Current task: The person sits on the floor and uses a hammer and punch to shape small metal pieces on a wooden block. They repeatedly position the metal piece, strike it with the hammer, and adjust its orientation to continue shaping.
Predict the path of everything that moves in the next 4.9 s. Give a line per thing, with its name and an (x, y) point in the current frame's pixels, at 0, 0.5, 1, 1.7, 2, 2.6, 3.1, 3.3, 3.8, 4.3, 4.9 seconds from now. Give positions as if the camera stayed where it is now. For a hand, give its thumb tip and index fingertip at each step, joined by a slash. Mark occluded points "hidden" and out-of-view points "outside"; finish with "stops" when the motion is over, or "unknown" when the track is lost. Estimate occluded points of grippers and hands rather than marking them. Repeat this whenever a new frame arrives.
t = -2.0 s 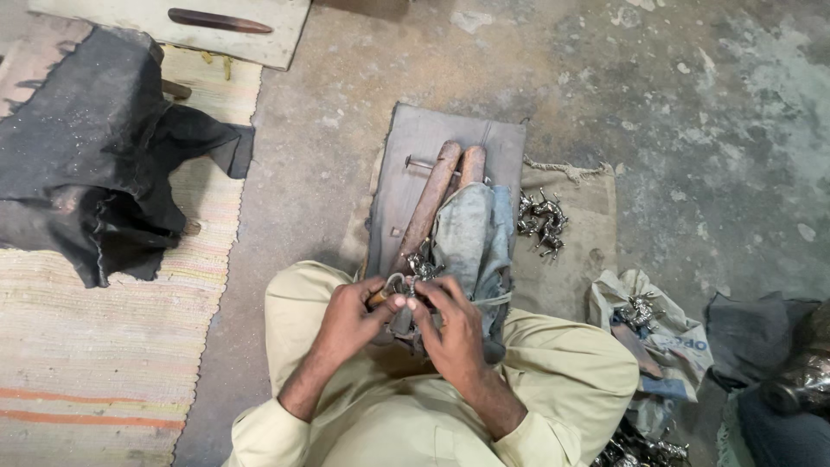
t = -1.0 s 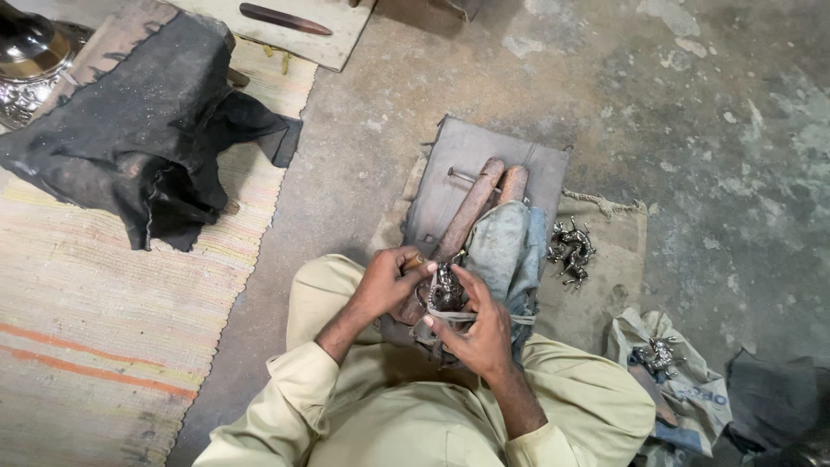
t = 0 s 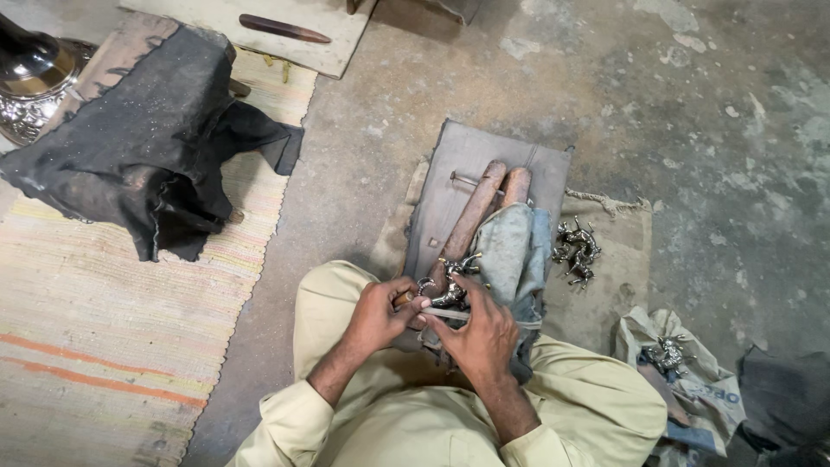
thin metal punch: (403, 300) (393, 265) (401, 290) hidden hidden hidden hidden hidden hidden hidden hidden
grey cord strap: (447, 314) (458, 293) (462, 319) (412, 281) (407, 284) (430, 298) (431, 294) (434, 292) (431, 285) (434, 283) (442, 284)
left hand: (426, 303)/(414, 298) (415, 280)/(406, 266) (408, 301)/(412, 284) (337, 242)/(338, 230) (326, 240)/(328, 235) (438, 195)/(450, 203) (419, 251)/(418, 249) (425, 253)/(428, 250) (432, 234)/(437, 225) (428, 238)/(428, 223) (411, 302)/(413, 261)
right hand: (422, 317)/(459, 276) (469, 318)/(479, 300) (504, 329)/(524, 305) (453, 318)/(466, 288) (454, 319)/(466, 292) (452, 323)/(464, 295) (453, 323)/(463, 299) (450, 316)/(461, 292) stops

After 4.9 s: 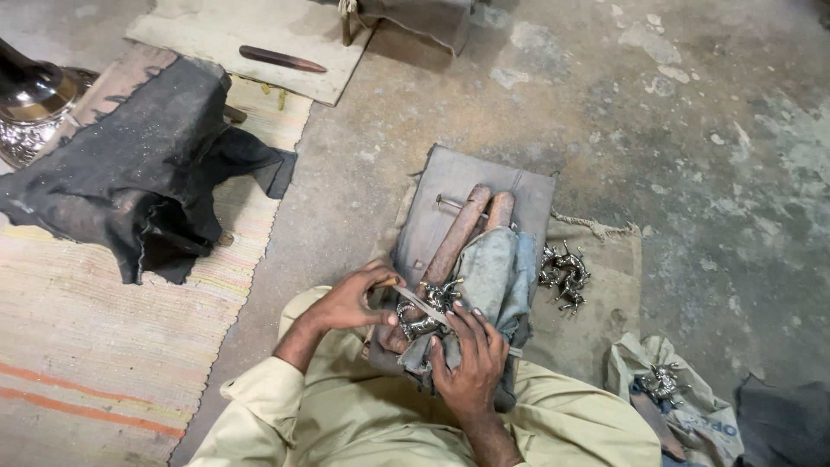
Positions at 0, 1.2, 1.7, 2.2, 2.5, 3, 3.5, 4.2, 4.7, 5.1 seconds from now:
thin metal punch: hidden (368, 269) (389, 264) (441, 262) (445, 271) (439, 275) (439, 278) (439, 269) stops
grey cord strap: (428, 309) (456, 331) (465, 336) stops
dark wooden striking stick: hidden hidden hidden (550, 338) (551, 311) (537, 258) (544, 281) (537, 251) (540, 259) (540, 266)
left hand: (399, 327)/(403, 285) (361, 262)/(365, 253) (397, 272)/(394, 254) (446, 283)/(439, 259) (442, 288)/(443, 262) (436, 290)/(435, 268) (435, 289)/(441, 268) (440, 284)/(432, 261) (441, 284)/(440, 255) (442, 285)/(440, 261)
right hand: (438, 340)/(452, 314) (498, 340)/(499, 326) (506, 336)/(503, 339) (542, 325)/(532, 319) (534, 319)/(536, 304) (533, 278)/(541, 255) (547, 291)/(546, 267) (541, 278)/(542, 250) (540, 273)/(541, 249) (536, 273)/(544, 253)

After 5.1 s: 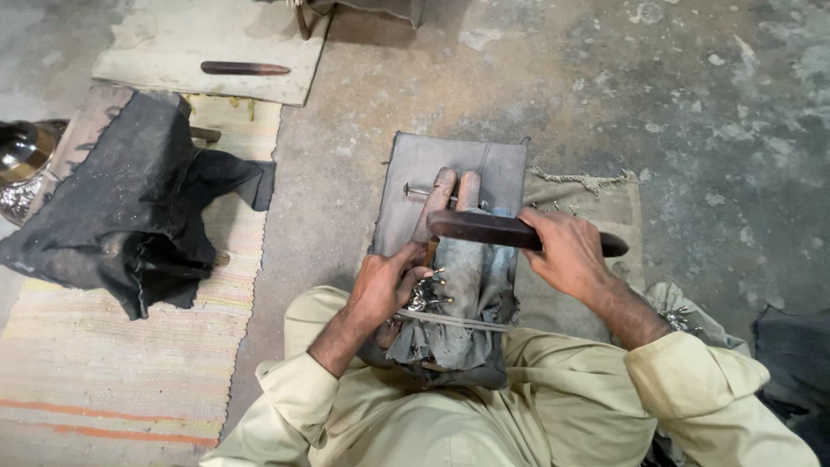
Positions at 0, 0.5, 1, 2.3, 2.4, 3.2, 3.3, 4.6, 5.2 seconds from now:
thin metal punch: (429, 254) (434, 254) (438, 259) (438, 261) (440, 261) (447, 259) (446, 259) (445, 258) (451, 253)
dark wooden striking stick: (525, 235) (524, 223) (535, 247) (536, 238) (540, 239) (554, 226) (562, 238) (562, 237) (565, 224)
left hand: (430, 269)/(425, 246) (433, 271)/(432, 249) (432, 272)/(433, 253) (433, 277)/(438, 253) (438, 275)/(439, 251) (443, 274)/(445, 246) (438, 272)/(442, 249) (441, 268)/(444, 244) (443, 271)/(447, 242)
right hand: (522, 242)/(527, 221) (528, 244)/(528, 223) (533, 254)/(537, 233) (526, 253)/(540, 232) (536, 256)/(536, 226) (557, 247)/(550, 223) (562, 249)/(549, 222) (563, 246)/(548, 214) (572, 242)/(555, 216)

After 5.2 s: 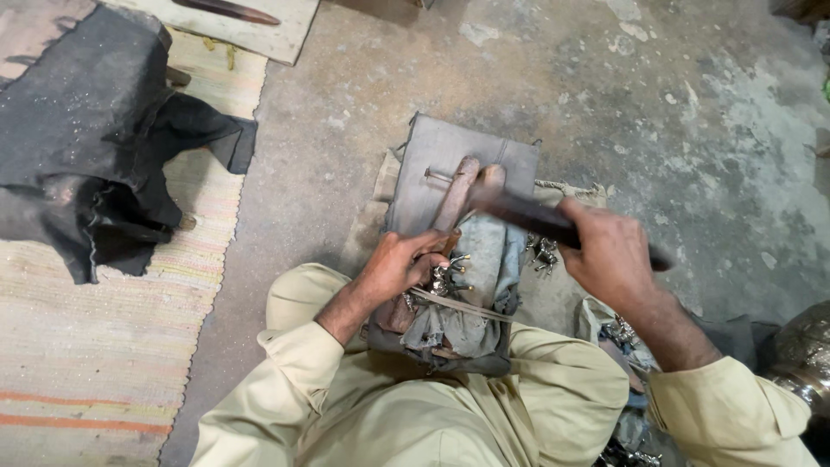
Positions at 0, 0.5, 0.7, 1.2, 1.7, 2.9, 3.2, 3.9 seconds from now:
thin metal punch: (450, 244) (449, 243) (448, 242) (417, 223) (457, 263) stops
dark wooden striking stick: (565, 228) (562, 230) (561, 203) (534, 271) (527, 291) (550, 277) (539, 290) (534, 290)
left hand: (440, 261)/(448, 232) (438, 258)/(447, 231) (439, 257)/(446, 231) (424, 242)/(425, 219) (440, 272)/(462, 254) (441, 272)/(462, 254) (427, 270)/(461, 254) (445, 275)/(460, 255)
right hand: (570, 246)/(558, 219) (560, 243)/(553, 215) (558, 235)/(560, 210) (514, 305)/(522, 291) (513, 304)/(531, 295) (542, 301)/(551, 273) (538, 302)/(548, 275) (533, 312)/(545, 295)

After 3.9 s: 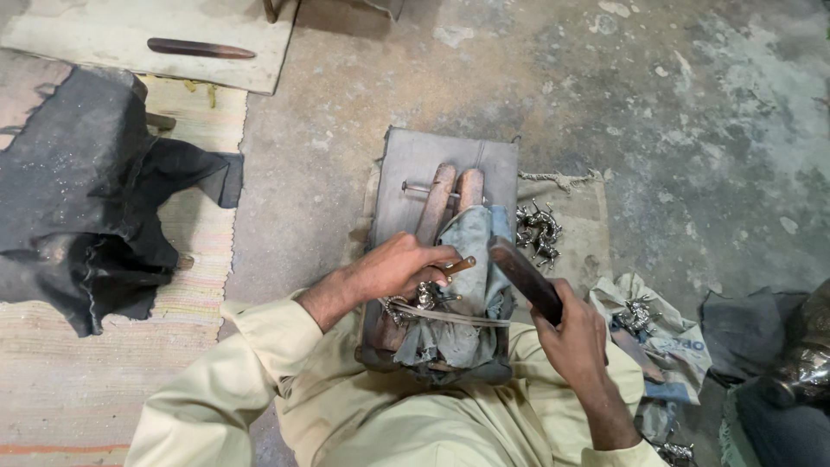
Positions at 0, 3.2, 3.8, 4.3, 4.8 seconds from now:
thin metal punch: (455, 269) hidden (407, 342) (357, 264) (421, 256)
dark wooden striking stick: (536, 287) (482, 278) (477, 289) (491, 308) (487, 311)
left hand: (442, 283)/(455, 261) outside (411, 344)/(420, 322) (370, 279)/(367, 259) (422, 273)/(425, 249)
right hand: (537, 310)/(547, 291) (463, 302)/(473, 295) (463, 318)/(476, 307) (475, 334)/(486, 325) (471, 340)/(478, 332)

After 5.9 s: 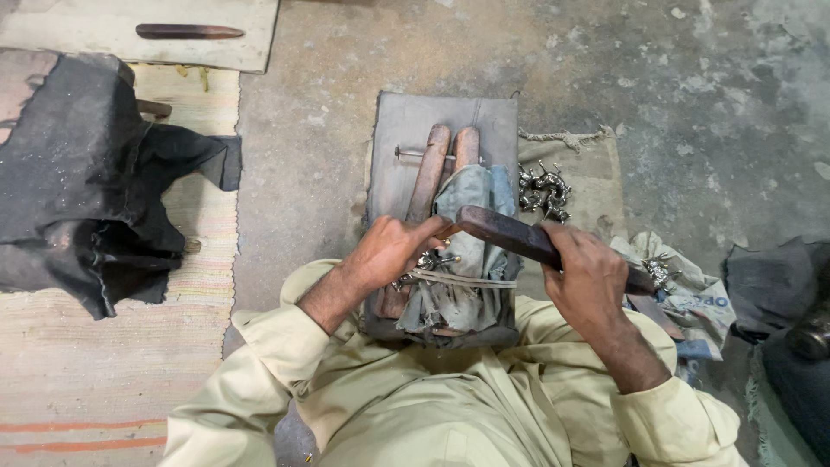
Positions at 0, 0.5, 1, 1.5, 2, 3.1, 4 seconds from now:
dark wooden striking stick: (547, 248) (552, 232) (554, 245) (548, 252) (559, 240) (550, 202) (563, 207)
left hand: (423, 247)/(444, 221) (429, 249)/(448, 224) (423, 246)/(450, 222) (430, 244)/(451, 221) (437, 243)/(445, 222) (441, 242)/(440, 218) (432, 242)/(439, 218)
right hand: (546, 259)/(545, 225) (552, 255)/(553, 220) (554, 259)/(554, 223) (552, 265)/(554, 232) (558, 250)/(554, 218) (551, 221)/(543, 186) (562, 216)/(547, 186)

